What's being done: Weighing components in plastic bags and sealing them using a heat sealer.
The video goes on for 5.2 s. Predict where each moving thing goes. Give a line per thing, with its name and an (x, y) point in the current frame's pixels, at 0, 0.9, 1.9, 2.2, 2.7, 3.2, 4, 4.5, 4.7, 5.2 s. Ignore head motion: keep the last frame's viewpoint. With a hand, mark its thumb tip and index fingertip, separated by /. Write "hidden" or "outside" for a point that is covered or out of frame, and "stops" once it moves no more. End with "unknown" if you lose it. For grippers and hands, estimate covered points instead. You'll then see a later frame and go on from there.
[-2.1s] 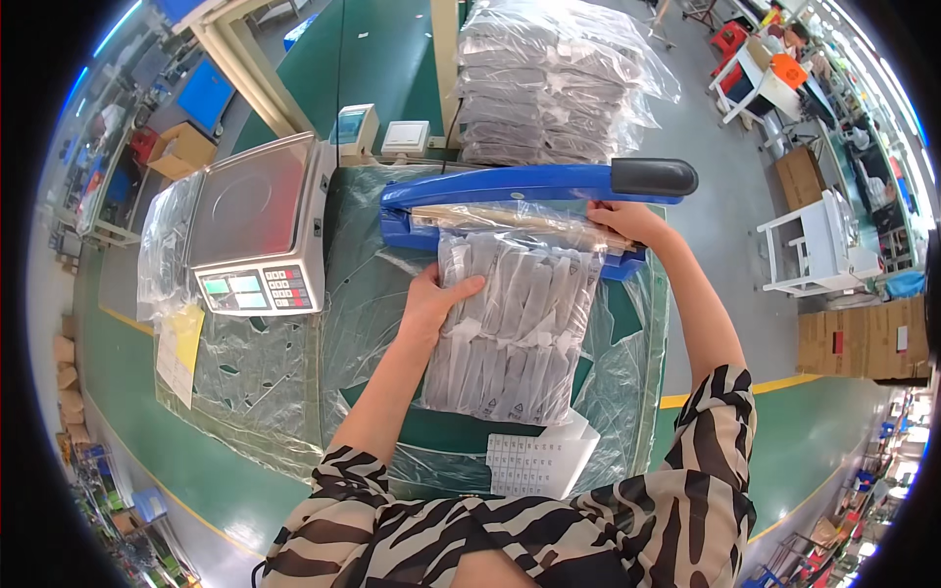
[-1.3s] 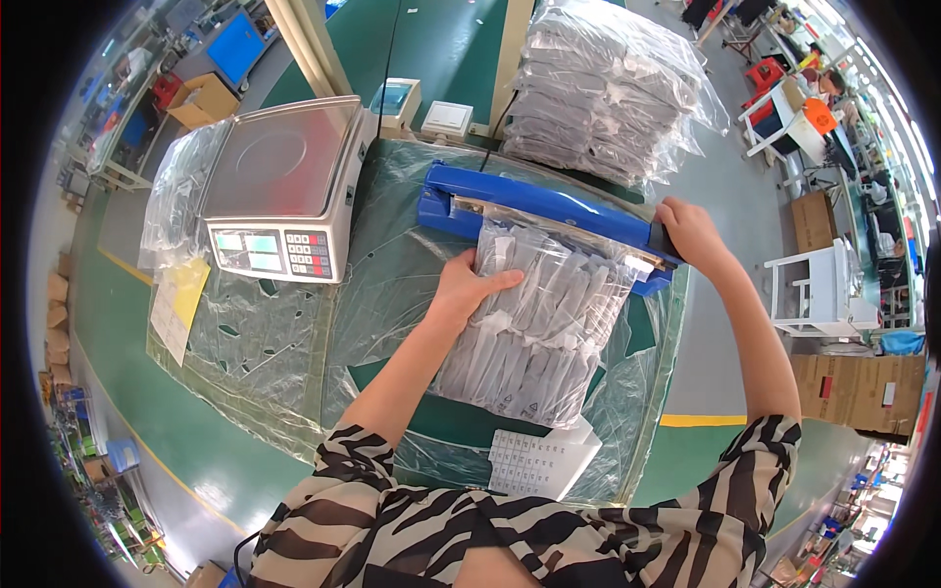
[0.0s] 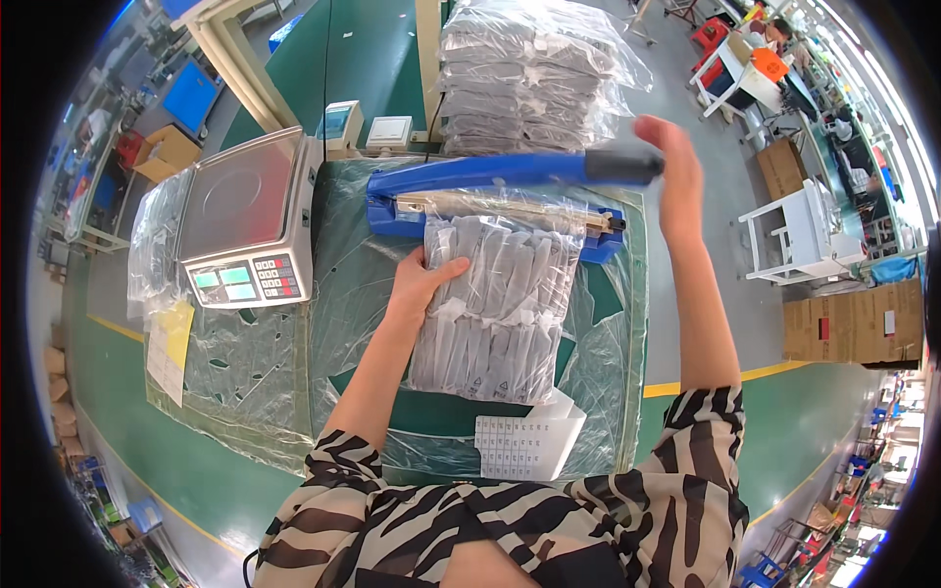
clear plastic bag of grey components: (494, 306) (489, 316) (171, 407) (170, 384) stops
white sheet of label stickers: (528, 442) (528, 442) (528, 442) (528, 442) (528, 442) (528, 442) (528, 442) (528, 442) (528, 442) (562, 339)
left hand: (466, 264)/(453, 250) (452, 321)/(431, 282) (155, 380)/(160, 372) (159, 354)/(165, 349) (150, 307)/(140, 297) (135, 289)/(135, 273) (132, 317)/(133, 306) (157, 342)/(160, 338) (189, 351)/(194, 350) (302, 409)/(312, 410)
right hand: (645, 137)/(628, 133) (558, 308)/(568, 283) (190, 370)/(201, 363) (191, 354)/(207, 347) (180, 320)/(174, 307) (178, 287)/(175, 283) (222, 185)/(231, 181) (511, 236)/(520, 227) (628, 383)/(640, 380) (574, 364)/(592, 359)

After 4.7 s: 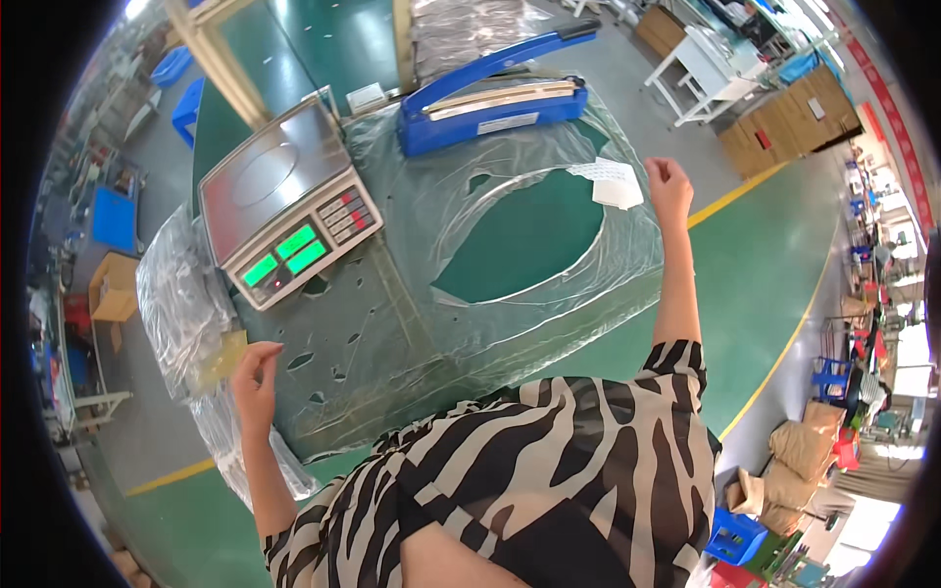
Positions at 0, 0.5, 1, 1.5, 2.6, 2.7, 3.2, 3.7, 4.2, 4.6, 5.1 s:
white sheet of label stickers: (610, 182) (584, 169) (470, 246) (416, 317) (356, 402) (347, 409) (374, 405) (388, 416) (379, 410) (350, 351) (352, 354)
left hand: (268, 357)/(274, 352) (431, 310)/(442, 303) (401, 262)/(402, 249) (392, 320)/(394, 320) (338, 389)/(337, 384) (333, 397)/(332, 392) (344, 410)/(347, 406) (353, 414)/(358, 407) (342, 398)/(347, 392) (320, 352)/(318, 343) (188, 381)/(167, 390)
right hand: (647, 163)/(652, 162) (598, 194)/(609, 183) (513, 234)/(504, 220) (434, 316)/(416, 300) (342, 383)/(336, 380) (334, 387)/(329, 387) (229, 405)/(228, 406) (256, 444)/(247, 438) (298, 355)/(307, 366) (339, 299)/(342, 291) (233, 324)/(222, 328)

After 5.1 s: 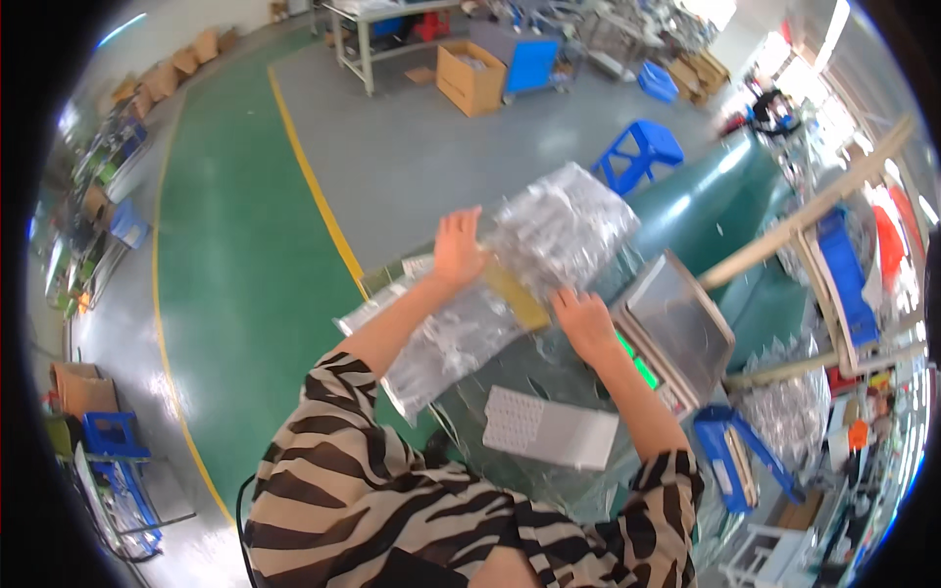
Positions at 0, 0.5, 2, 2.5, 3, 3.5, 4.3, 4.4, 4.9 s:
clear plastic bag of grey components: (563, 228) (568, 232) (678, 524) (664, 524) (663, 519) (737, 506) (706, 306) (700, 309) (677, 317)
left hand: (494, 248)/(483, 219) (506, 210)/(519, 200) (692, 480)/(702, 490) (691, 485)/(699, 493) (688, 481)/(697, 486) (640, 456)/(647, 475) (697, 263)/(678, 264) (697, 270)/(675, 267) (676, 267)/(646, 253)
right hand: (568, 314)/(561, 301) (600, 301)/(598, 295) (728, 570)/(729, 568) (683, 566)/(713, 555) (694, 541)/(707, 549) (808, 494)/(794, 498) (775, 353)/(764, 370) (762, 353)/(750, 370) (740, 365)/(720, 380)

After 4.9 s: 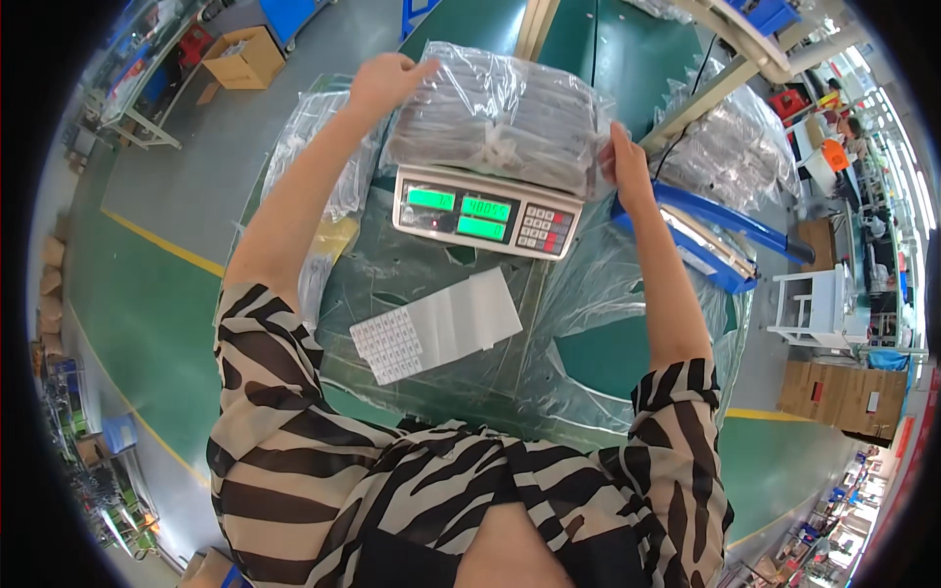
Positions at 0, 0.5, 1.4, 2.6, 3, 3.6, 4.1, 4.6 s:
clear plastic bag of grey components: (497, 121) (502, 122) (490, 92) (708, 352) (724, 370) (722, 367) (715, 368) (722, 349)
left hand: (443, 74)/(411, 85) (419, 51)/(404, 71) (427, 41)/(418, 70) (696, 318)/(701, 301) (707, 350)/(711, 332) (701, 379)/(708, 365) (729, 394)/(737, 320) (721, 329)/(729, 331)
right hand: (617, 125)/(603, 156) (643, 139)/(601, 171) (593, 20)/(591, 53) (753, 373)/(768, 362) (785, 386)/(800, 382) (764, 432)/(799, 355) (778, 393)/(765, 376) (783, 360)/(768, 354)

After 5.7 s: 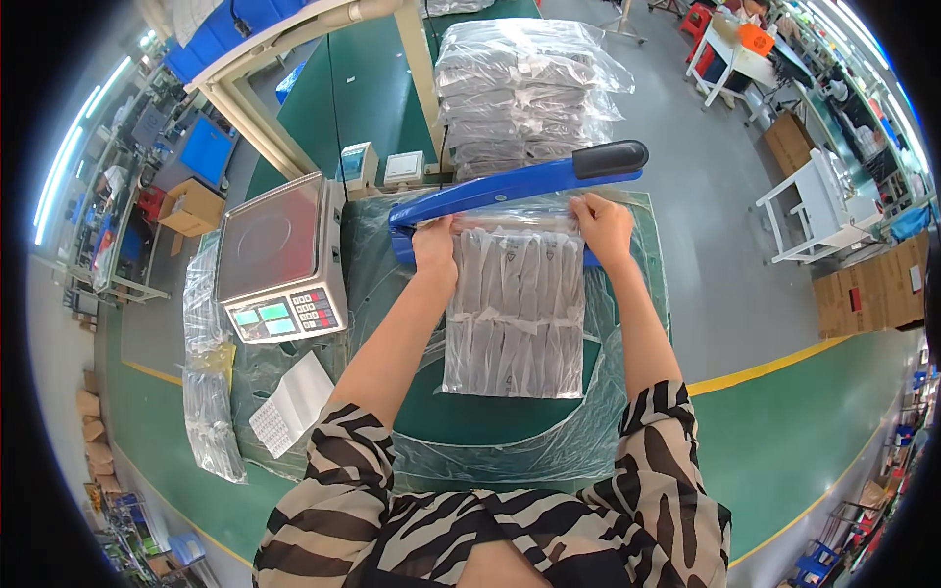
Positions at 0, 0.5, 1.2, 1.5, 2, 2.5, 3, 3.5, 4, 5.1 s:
blue heat sealer lever with black grip: (518, 182) (518, 182) (518, 182) (518, 182) (518, 182) (518, 182) (518, 182) (507, 198) (506, 219) (502, 165)
left hand: (447, 212)/(456, 213) (431, 232)/(435, 229) (518, 223)/(527, 212) (509, 218)/(507, 209) (473, 285)/(454, 249) (486, 278)/(479, 269) stops
right hand: (576, 202)/(583, 214) (571, 201)/(580, 213) (578, 199)/(583, 208) (580, 204)/(584, 206) (579, 206)/(585, 208) (581, 210)/(589, 214) (583, 204)/(589, 195) (598, 138)/(620, 152) (595, 184)/(596, 186) (663, 213)/(645, 217)

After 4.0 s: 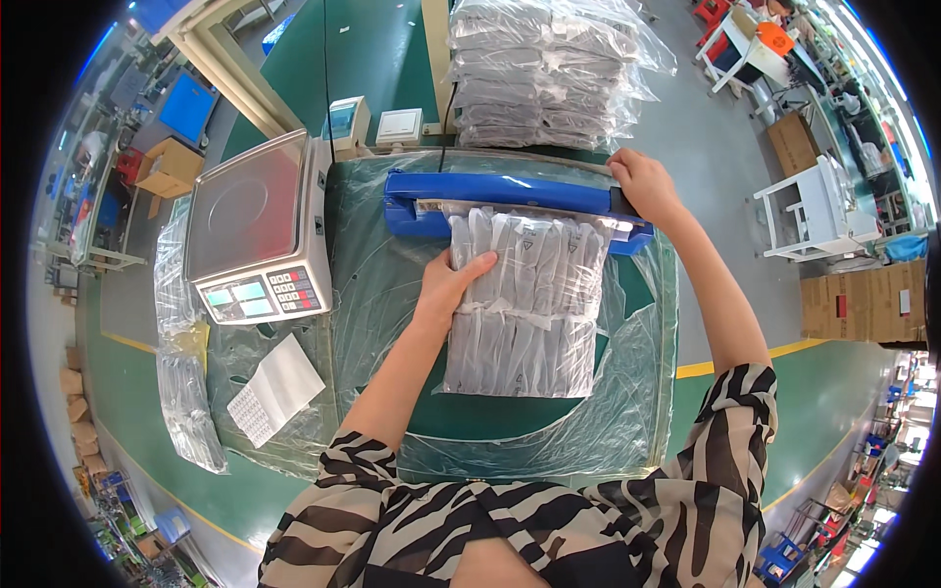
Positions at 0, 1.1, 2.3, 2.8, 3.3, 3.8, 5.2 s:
blue heat sealer lever with black grip: (518, 193) (291, 280) stops
white sheet of label stickers: (275, 391) (275, 391) (275, 391) (275, 391) (275, 391) (279, 401) (262, 413)
clear plastic bag of grey components: (523, 301) (523, 302) (185, 427) (181, 418) stops
left hand: (492, 257)/(479, 247) (485, 255)/(472, 247) (152, 400)/(166, 379) (153, 386)/(166, 383) (142, 395)/(137, 386) (254, 402)/(239, 378) (250, 416)/(252, 410)
right hand: (618, 164)/(617, 165) (692, 208)/(671, 208) (208, 403)/(218, 377) (184, 407)/(199, 389) (204, 390)/(215, 381) (279, 380)/(266, 374) (252, 408)/(252, 406)

